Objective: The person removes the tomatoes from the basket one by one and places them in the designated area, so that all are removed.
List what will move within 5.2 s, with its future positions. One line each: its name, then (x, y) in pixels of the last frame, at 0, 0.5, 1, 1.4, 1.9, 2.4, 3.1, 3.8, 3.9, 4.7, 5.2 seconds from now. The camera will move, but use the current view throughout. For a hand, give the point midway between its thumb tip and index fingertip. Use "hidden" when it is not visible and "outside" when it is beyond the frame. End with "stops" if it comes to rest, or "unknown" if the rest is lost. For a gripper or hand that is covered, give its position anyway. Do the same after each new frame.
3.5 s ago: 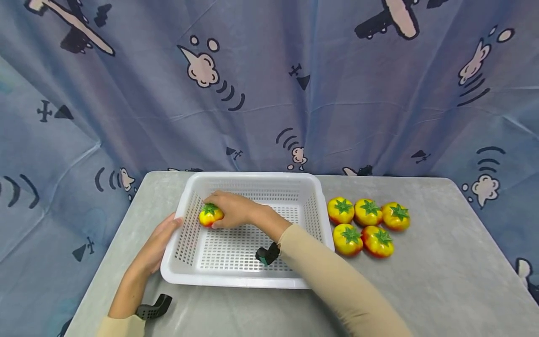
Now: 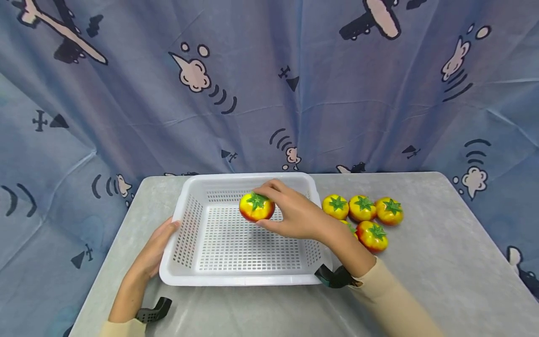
yellow-red tomato with green stem: (257, 207) (280, 206) (307, 210) (320, 214) (332, 209) (334, 208) (342, 205) (376, 215) (380, 217) (401, 227) (404, 232)
right hand: (264, 209) (287, 208) (315, 211) (328, 216) (337, 212) (342, 210) (349, 208) (382, 216) (386, 218) (406, 227) (410, 233)

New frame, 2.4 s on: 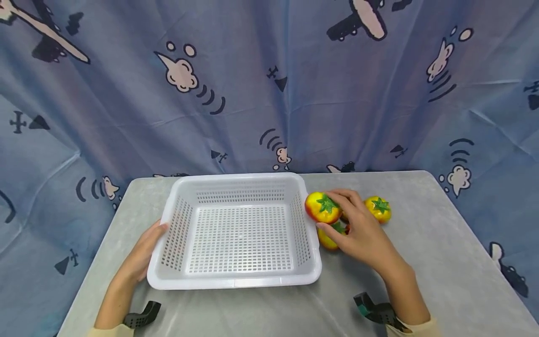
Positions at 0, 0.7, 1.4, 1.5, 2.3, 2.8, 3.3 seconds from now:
yellow-red tomato with green stem: (323, 208) (330, 205) (364, 214) (368, 216) (388, 226) (391, 230) (392, 234)
right hand: (330, 209) (337, 208) (369, 214) (374, 217) (393, 225) (398, 231) (399, 236)

